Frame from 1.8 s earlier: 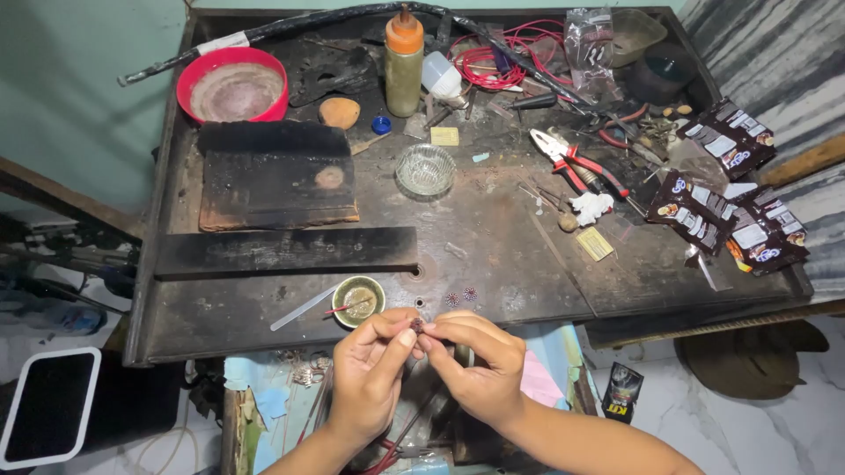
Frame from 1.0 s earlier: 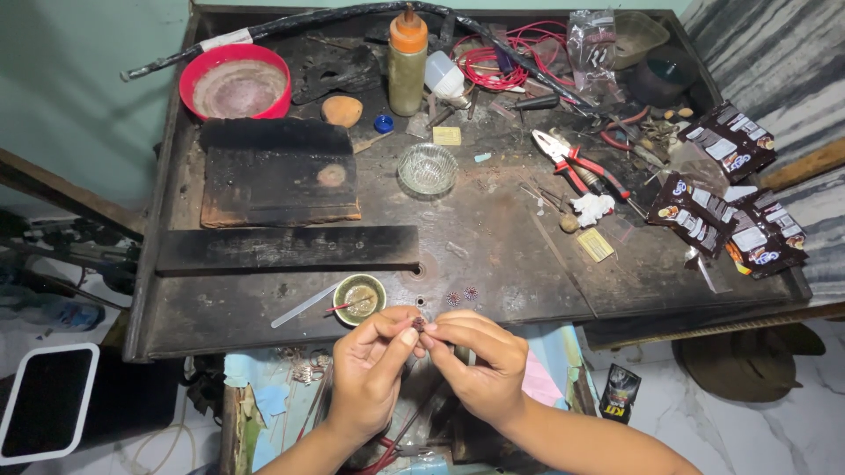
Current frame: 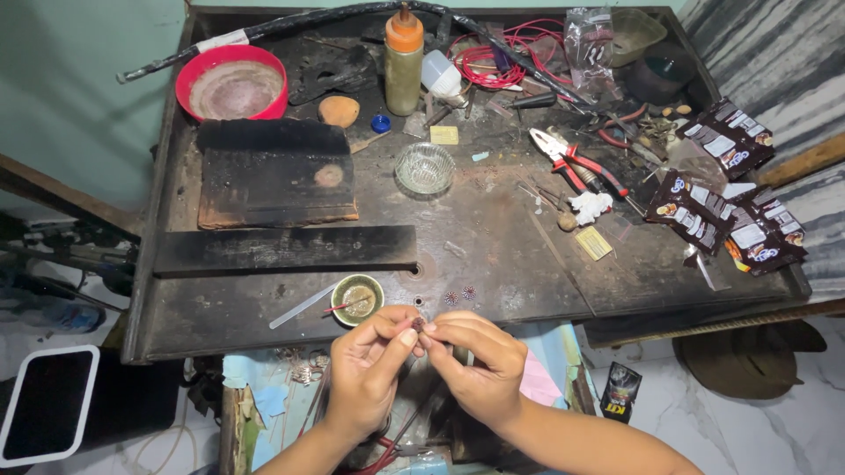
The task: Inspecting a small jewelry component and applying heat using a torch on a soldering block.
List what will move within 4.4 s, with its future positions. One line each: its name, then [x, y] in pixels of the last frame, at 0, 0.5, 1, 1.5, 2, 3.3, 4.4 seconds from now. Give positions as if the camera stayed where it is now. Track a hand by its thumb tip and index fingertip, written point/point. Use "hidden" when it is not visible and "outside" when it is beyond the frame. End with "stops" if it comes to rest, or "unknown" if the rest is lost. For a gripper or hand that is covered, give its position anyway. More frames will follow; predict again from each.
small dark red jewelry component: [419, 323] [434, 331] [446, 298] [444, 307] [443, 317] [438, 324] [438, 323]
left hand: [412, 334]/[410, 351] [416, 330]/[426, 327] [427, 301]/[428, 290] [424, 326]/[430, 309] [421, 330]/[427, 319] stops
right hand: [425, 338]/[430, 333] [434, 331]/[441, 324] [450, 300]/[462, 299] [447, 311]/[456, 308] [446, 321]/[456, 316] [443, 321]/[448, 320] [441, 322]/[447, 319]

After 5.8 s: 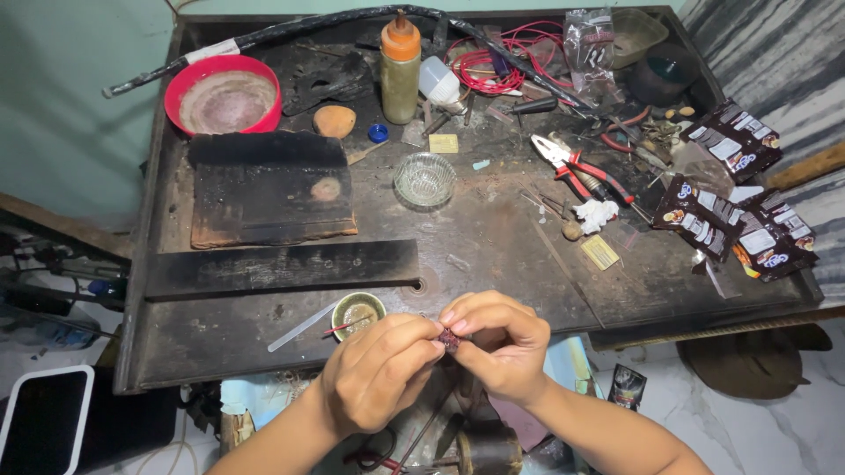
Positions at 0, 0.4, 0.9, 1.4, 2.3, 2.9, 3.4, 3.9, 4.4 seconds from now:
left hand: [430, 366]/[433, 345] [428, 367]/[431, 344] [424, 357]/[429, 344] [425, 356]/[430, 344] [428, 360]/[428, 342] [425, 359]/[429, 342] [428, 346]/[431, 335] [439, 337]/[440, 329] [435, 333]/[435, 330]

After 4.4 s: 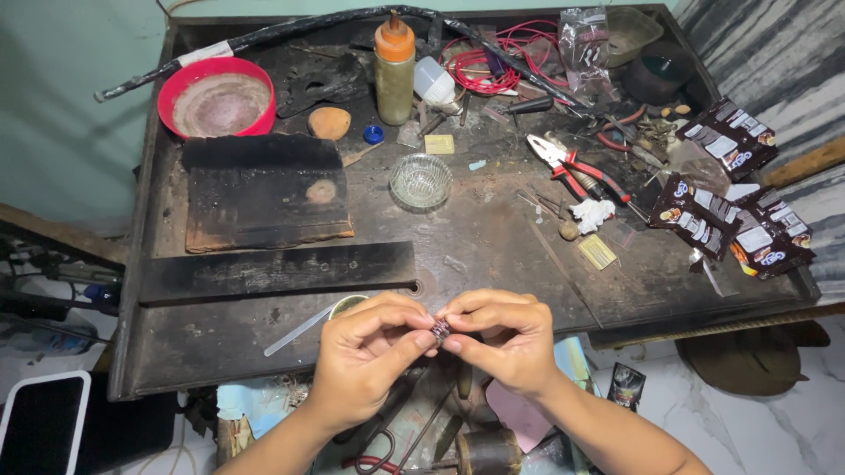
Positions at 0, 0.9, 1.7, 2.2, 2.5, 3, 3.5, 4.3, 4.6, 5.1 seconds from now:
small dark red jewelry component: [441, 330] [441, 332] [439, 333] [443, 345] [445, 342] [445, 345] stops
left hand: [430, 335]/[430, 333] [430, 336]/[431, 333] [429, 337]/[429, 334] [429, 344]/[434, 342] [424, 345]/[424, 340] [426, 367]/[430, 350] [428, 368]/[429, 348] [429, 362]/[432, 348] [431, 349]/[432, 342] [437, 355]/[433, 349]
right hand: [445, 339]/[450, 327] [445, 341]/[452, 341] stops

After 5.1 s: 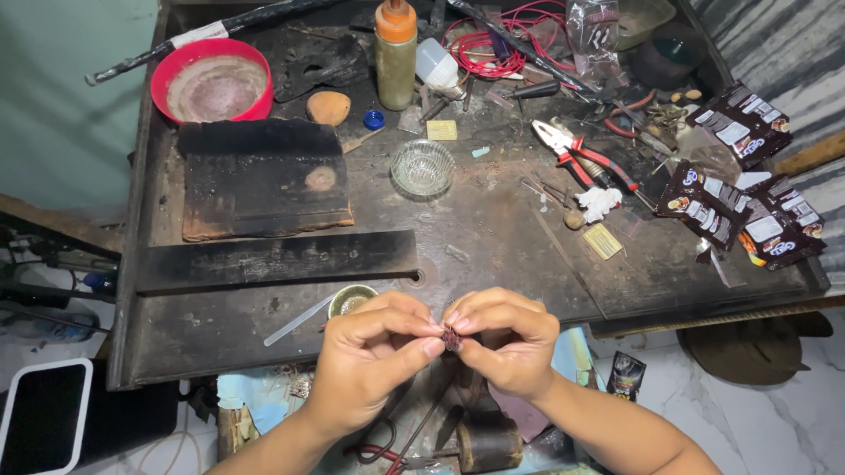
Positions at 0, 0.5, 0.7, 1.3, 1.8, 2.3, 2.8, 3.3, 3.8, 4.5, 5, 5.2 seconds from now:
left hand: [439, 345]/[436, 339] [438, 345]/[437, 339] [439, 344]/[437, 338] [428, 352]/[431, 338] [428, 357]/[431, 338] [425, 364]/[428, 340] [427, 360]/[430, 341] [425, 363]/[428, 341] [427, 362]/[427, 339] [427, 354]/[430, 338] [432, 359]/[432, 340] [430, 363]/[432, 341]

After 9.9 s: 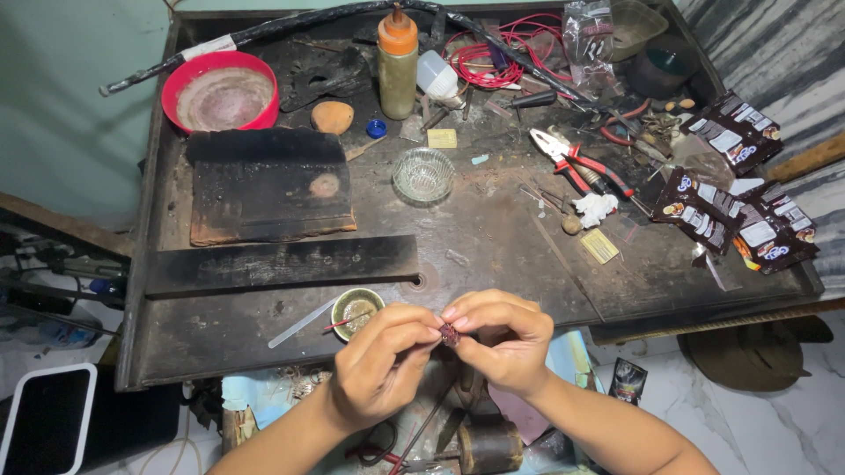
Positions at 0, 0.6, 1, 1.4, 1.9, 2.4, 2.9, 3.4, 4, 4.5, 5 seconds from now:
small dark red jewelry component: [449, 334] [450, 337] [452, 341] [452, 342] [451, 342] [451, 340] [452, 339] [454, 337] [453, 333] [458, 327] [465, 321]
left hand: [429, 344]/[432, 334] [431, 347]/[432, 336] [433, 355]/[434, 341] [432, 351]/[433, 340] [432, 350]/[433, 339] [430, 348]/[433, 338] [431, 344]/[434, 336] [424, 338]/[424, 330] [425, 336]/[424, 325] [407, 320]/[382, 279] [380, 336]/[352, 289]
right hand: [450, 335]/[459, 329] [448, 337]/[460, 331] [448, 339]/[462, 334] [451, 345]/[460, 336] [451, 344]/[460, 335] [451, 341]/[461, 336] [451, 339]/[471, 331] [453, 339]/[467, 332] [449, 336]/[464, 327] [458, 328]/[470, 323] [467, 325]/[476, 318]

